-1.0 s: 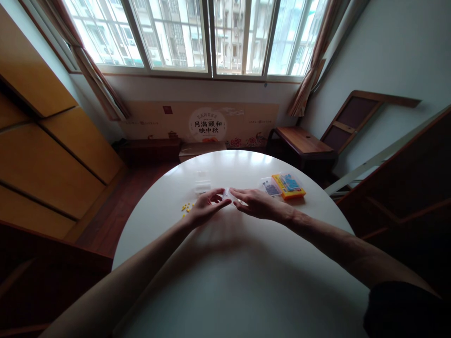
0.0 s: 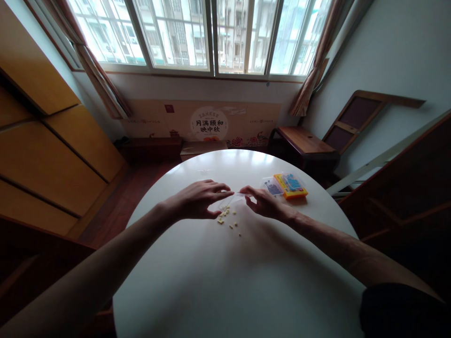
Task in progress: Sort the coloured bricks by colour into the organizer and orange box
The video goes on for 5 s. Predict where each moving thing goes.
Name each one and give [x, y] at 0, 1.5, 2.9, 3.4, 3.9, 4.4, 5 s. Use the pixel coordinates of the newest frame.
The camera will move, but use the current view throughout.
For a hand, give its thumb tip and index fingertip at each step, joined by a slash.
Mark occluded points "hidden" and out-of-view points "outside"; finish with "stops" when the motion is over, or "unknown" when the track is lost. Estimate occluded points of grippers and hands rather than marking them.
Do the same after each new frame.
small clear plastic box: [227, 202] [223, 181] stops
small clear plastic box: [272, 187] [272, 187] [232, 196] [219, 194] [217, 196] [218, 195] [228, 181]
left hand: [222, 211]/[236, 197] [214, 200]/[214, 188] [234, 194]/[235, 187] [226, 197]/[222, 183] [213, 207]/[214, 184] [207, 213]/[221, 191] [221, 199]/[221, 172]
right hand: [247, 199]/[239, 195] [224, 167]/[223, 167] [241, 214]/[226, 181] [225, 202]/[221, 200] [227, 203]/[219, 197] [233, 197]/[221, 191] [237, 180]/[236, 180]

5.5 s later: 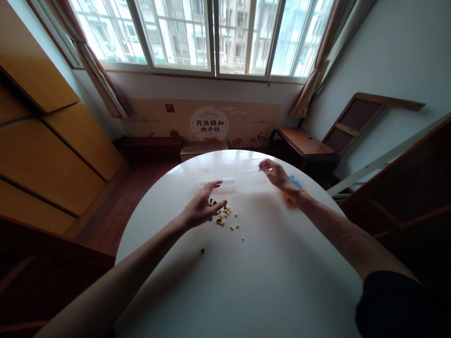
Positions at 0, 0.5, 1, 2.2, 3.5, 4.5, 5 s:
small clear plastic box: [252, 169] [246, 180] stops
small clear plastic box: [295, 183] [295, 183] [295, 183] [294, 182] [204, 198] [215, 195] [217, 195]
pile of small coloured bricks: [221, 214] [220, 215] [216, 212] [212, 213] stops
left hand: [226, 203]/[223, 183] [205, 258]/[220, 205] [206, 238]/[209, 195] [220, 221]/[225, 196] [210, 209]/[211, 195] [203, 212]/[214, 188] [206, 209]/[220, 189]
right hand: [260, 166]/[259, 168] [255, 172]/[254, 169] [234, 254]/[235, 206] [287, 184]/[298, 173] [211, 203]/[203, 195] [226, 200]/[220, 193] [229, 197]/[224, 191]

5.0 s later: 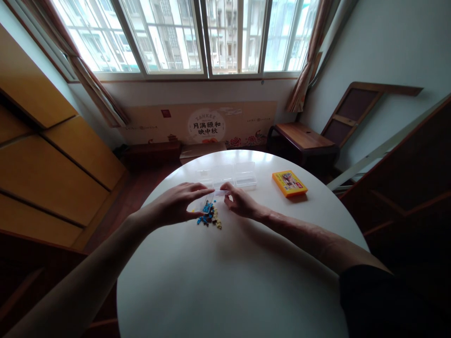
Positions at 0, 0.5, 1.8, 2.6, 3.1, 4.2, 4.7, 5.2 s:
small clear plastic box: [214, 197] [241, 175] [262, 177] stops
orange hinged box: [290, 184] [290, 184] [290, 184] [290, 184] [286, 182] [210, 200] [209, 202] [216, 195]
left hand: [203, 212]/[216, 191] [220, 204]/[219, 184] [209, 196]/[207, 188] [210, 197]/[208, 189] [210, 197]/[209, 189] [212, 213]/[207, 186] [208, 215]/[205, 181] [205, 217]/[215, 180]
right hand: [227, 198]/[221, 193] [255, 171]/[254, 174] [269, 165]/[268, 167] [268, 165]/[267, 164] [278, 185]/[290, 173] [223, 216]/[211, 191] [226, 208]/[214, 190] [239, 195]/[226, 186]

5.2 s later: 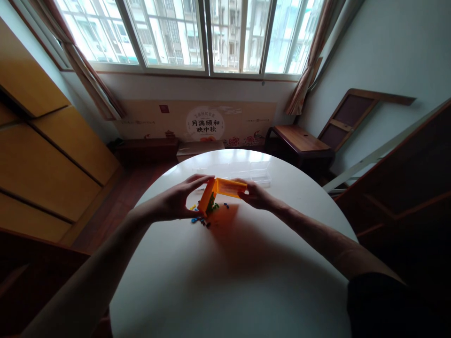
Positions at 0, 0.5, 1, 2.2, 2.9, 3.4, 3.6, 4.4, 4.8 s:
orange hinged box: [218, 192] [223, 194] [225, 185] [287, 172] [281, 174] stops
pile of small coloured bricks: [204, 218] [204, 218] [204, 218] [204, 218] [222, 210] [227, 207] [225, 206] [184, 212] [180, 214]
left hand: [205, 214]/[216, 177] [206, 214]/[227, 186] [210, 212]/[218, 171] [192, 241]/[193, 199] [219, 227]/[218, 194] [230, 217]/[225, 192] [223, 211]/[219, 189] [176, 194]/[177, 190] [179, 196]/[179, 194]
right hand: [239, 194]/[226, 185] [239, 191]/[232, 187] [248, 181]/[248, 181] [293, 165]/[294, 165] [296, 164]/[295, 163] [253, 217]/[249, 190] [229, 230]/[229, 191] [178, 223]/[179, 206] [174, 227]/[173, 203]

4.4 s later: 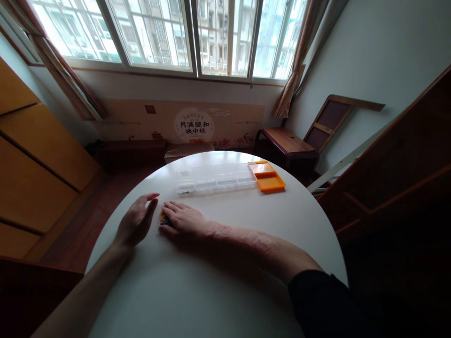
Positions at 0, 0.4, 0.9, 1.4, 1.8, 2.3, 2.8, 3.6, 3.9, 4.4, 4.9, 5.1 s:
pile of small coloured bricks: [164, 218] [160, 221] [173, 219] [173, 219] [173, 219] [173, 219] [173, 219] [173, 219] [173, 219] [173, 219] [176, 219] [194, 217]
left hand: [156, 200]/[158, 195] [159, 201]/[161, 199] [180, 208]/[178, 196] [228, 223]/[231, 204] [226, 217]/[222, 197] [228, 222]/[222, 198] [228, 224]/[222, 199] [228, 224]/[222, 200] [228, 224]/[223, 199] [191, 225]/[187, 195] [185, 229]/[183, 202] [203, 225]/[202, 202]
right hand: [158, 230]/[160, 212] [154, 235]/[152, 209] [229, 218]/[224, 197] [239, 210]/[234, 193] [238, 212]/[234, 194] [231, 216]/[231, 194] stops

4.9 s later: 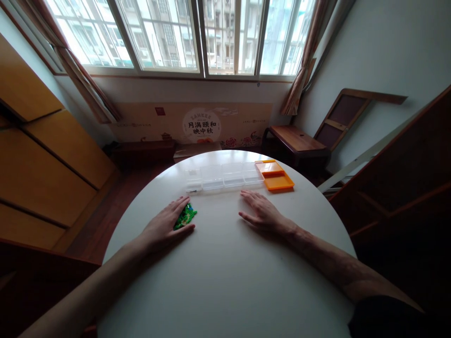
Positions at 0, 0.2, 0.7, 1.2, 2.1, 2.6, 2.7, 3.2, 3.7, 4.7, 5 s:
pile of small coloured bricks: [185, 216] [201, 215] [227, 207] [222, 208] [228, 210] stops
left hand: [194, 226]/[191, 200] [210, 223]/[209, 200] [235, 216]/[233, 195] [215, 226]/[219, 198] [216, 217]/[217, 211] [218, 214]/[220, 208] [218, 215]/[221, 205] [221, 223]/[225, 203] stops
right hand: [241, 214]/[238, 194] [241, 214]/[239, 195] [242, 212]/[238, 198] [231, 216]/[227, 198] [232, 213]/[227, 207] [235, 210]/[230, 206] [235, 210]/[231, 205] [233, 212]/[231, 206] [233, 209]/[231, 207] [236, 200]/[233, 200] [236, 200]/[233, 200]

